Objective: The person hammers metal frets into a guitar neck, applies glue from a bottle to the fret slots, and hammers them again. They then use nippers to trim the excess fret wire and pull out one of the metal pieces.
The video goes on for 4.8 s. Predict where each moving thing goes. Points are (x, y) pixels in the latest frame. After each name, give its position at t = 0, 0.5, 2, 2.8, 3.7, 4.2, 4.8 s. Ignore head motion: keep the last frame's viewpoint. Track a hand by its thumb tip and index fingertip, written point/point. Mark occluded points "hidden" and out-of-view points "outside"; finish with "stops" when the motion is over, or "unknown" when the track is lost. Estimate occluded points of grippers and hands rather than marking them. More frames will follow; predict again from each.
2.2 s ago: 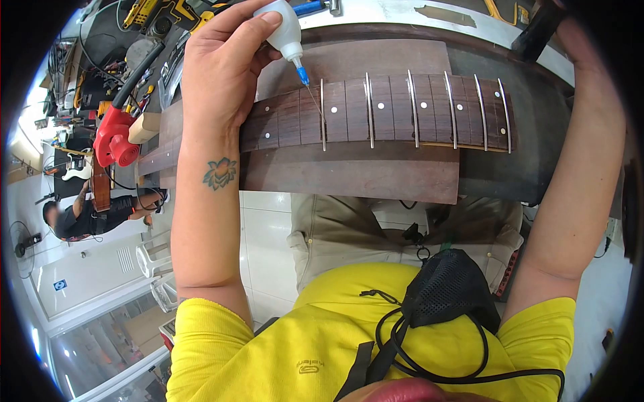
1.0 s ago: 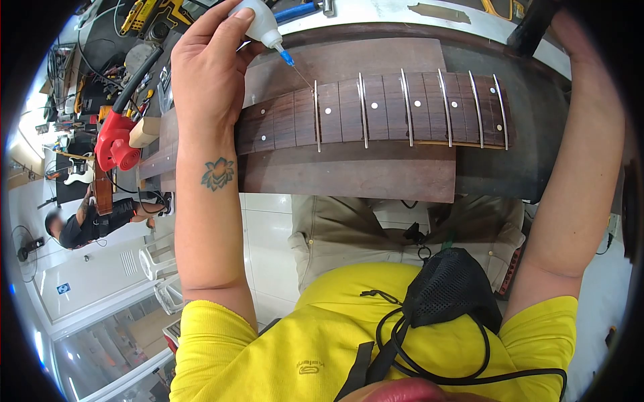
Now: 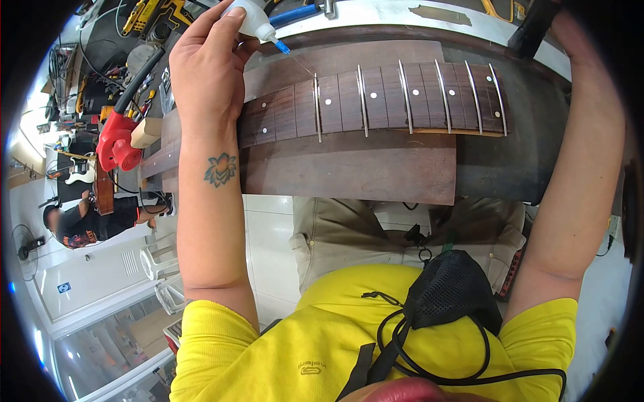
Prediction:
white glue bottle with blue nozzle: (255, 20) (221, 32) (180, 81) (228, 61) hidden hidden hidden
black mallet: hidden (535, 22) hidden hidden (312, 187) (298, 179) (322, 177)
left hand: (235, 6)/outside (195, 29)/(210, 16) (157, 73)/(168, 56) (224, 69)/(211, 54) unknown

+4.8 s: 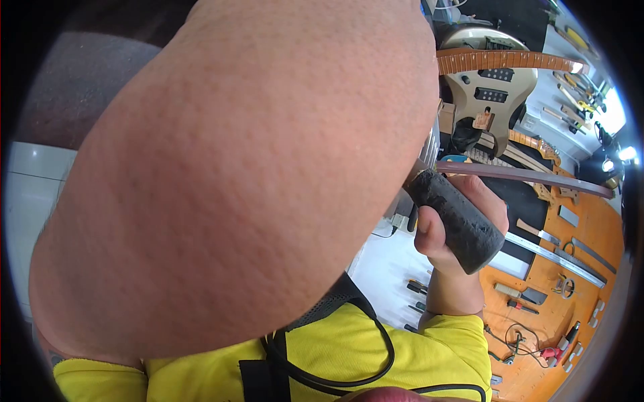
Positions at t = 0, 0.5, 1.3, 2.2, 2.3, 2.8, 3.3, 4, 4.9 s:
black mallet: (455, 219) (486, 242) (473, 218) (449, 216) (449, 216) (492, 101) (494, 96) (498, 168) (452, 218)
right hand: (403, 205)/(442, 186) (432, 245)/(461, 206) (418, 202)/(445, 185) (398, 203)/(433, 189) (399, 204)/(434, 191) (465, 90)/(463, 80) (470, 81)/(465, 89) (461, 153)/(473, 151) (406, 213)/(439, 195)

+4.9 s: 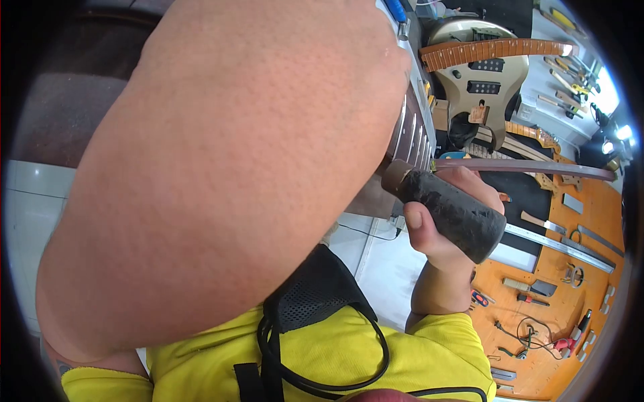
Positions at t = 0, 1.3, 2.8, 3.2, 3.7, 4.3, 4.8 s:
black mallet: (445, 210) (427, 178) (408, 184) (405, 188) (408, 186) (415, 178) (414, 179)
right hand: (396, 209)/(430, 188) (424, 188)/(432, 174) (417, 192)/(429, 181) stops

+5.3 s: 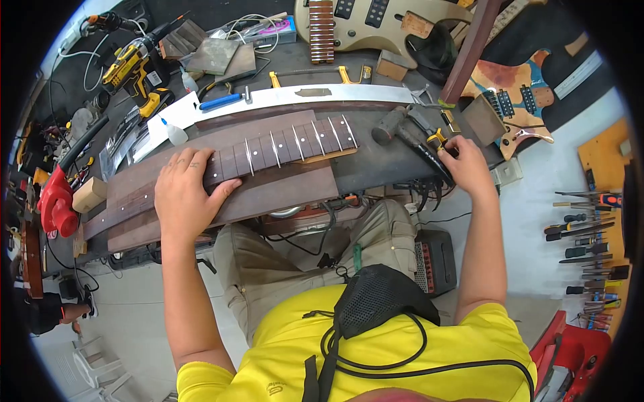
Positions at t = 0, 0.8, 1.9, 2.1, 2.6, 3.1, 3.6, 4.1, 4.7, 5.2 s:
yellow and black end nippers: (440, 142) (460, 183) (437, 190) (401, 210) (387, 194) (384, 194) stops
right hand: (442, 153)/(450, 145) (445, 192)/(461, 192) (422, 214)/(427, 200) (406, 241)/(392, 214) (405, 231)/(382, 197) (404, 227)/(381, 195) (402, 227)/(381, 198) (397, 230)/(377, 224) (367, 223)/(382, 232) (371, 230)/(384, 233)

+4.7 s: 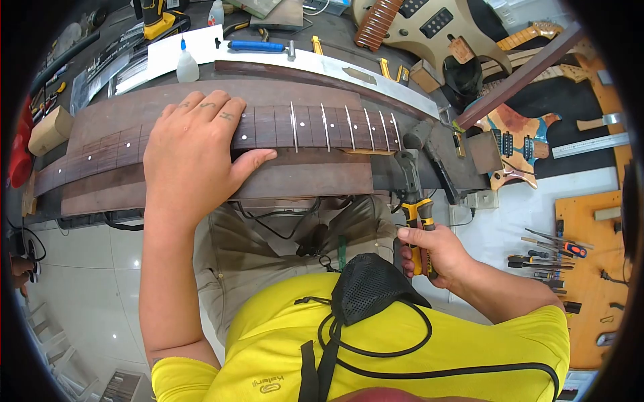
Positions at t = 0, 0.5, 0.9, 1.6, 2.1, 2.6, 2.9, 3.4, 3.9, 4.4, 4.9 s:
right hand: (399, 228)/(407, 238) (399, 234)/(406, 239) (413, 249)/(393, 225) (418, 249)/(401, 221) (416, 247)/(399, 223) (413, 246)/(397, 228) (415, 248)/(396, 223) (416, 248)/(397, 224) (416, 248)/(397, 224) (415, 244)/(403, 231) (405, 247)/(390, 225)

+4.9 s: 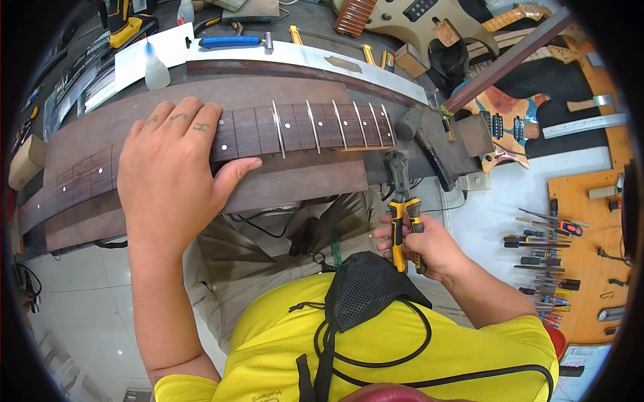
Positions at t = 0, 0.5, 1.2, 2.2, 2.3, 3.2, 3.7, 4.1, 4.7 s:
right hand: (404, 242)/(386, 220) (411, 245)/(389, 214) (417, 248)/(392, 215) (416, 250)/(387, 225) (412, 248)/(385, 224) (399, 244)/(381, 225) (411, 250)/(384, 222) stops

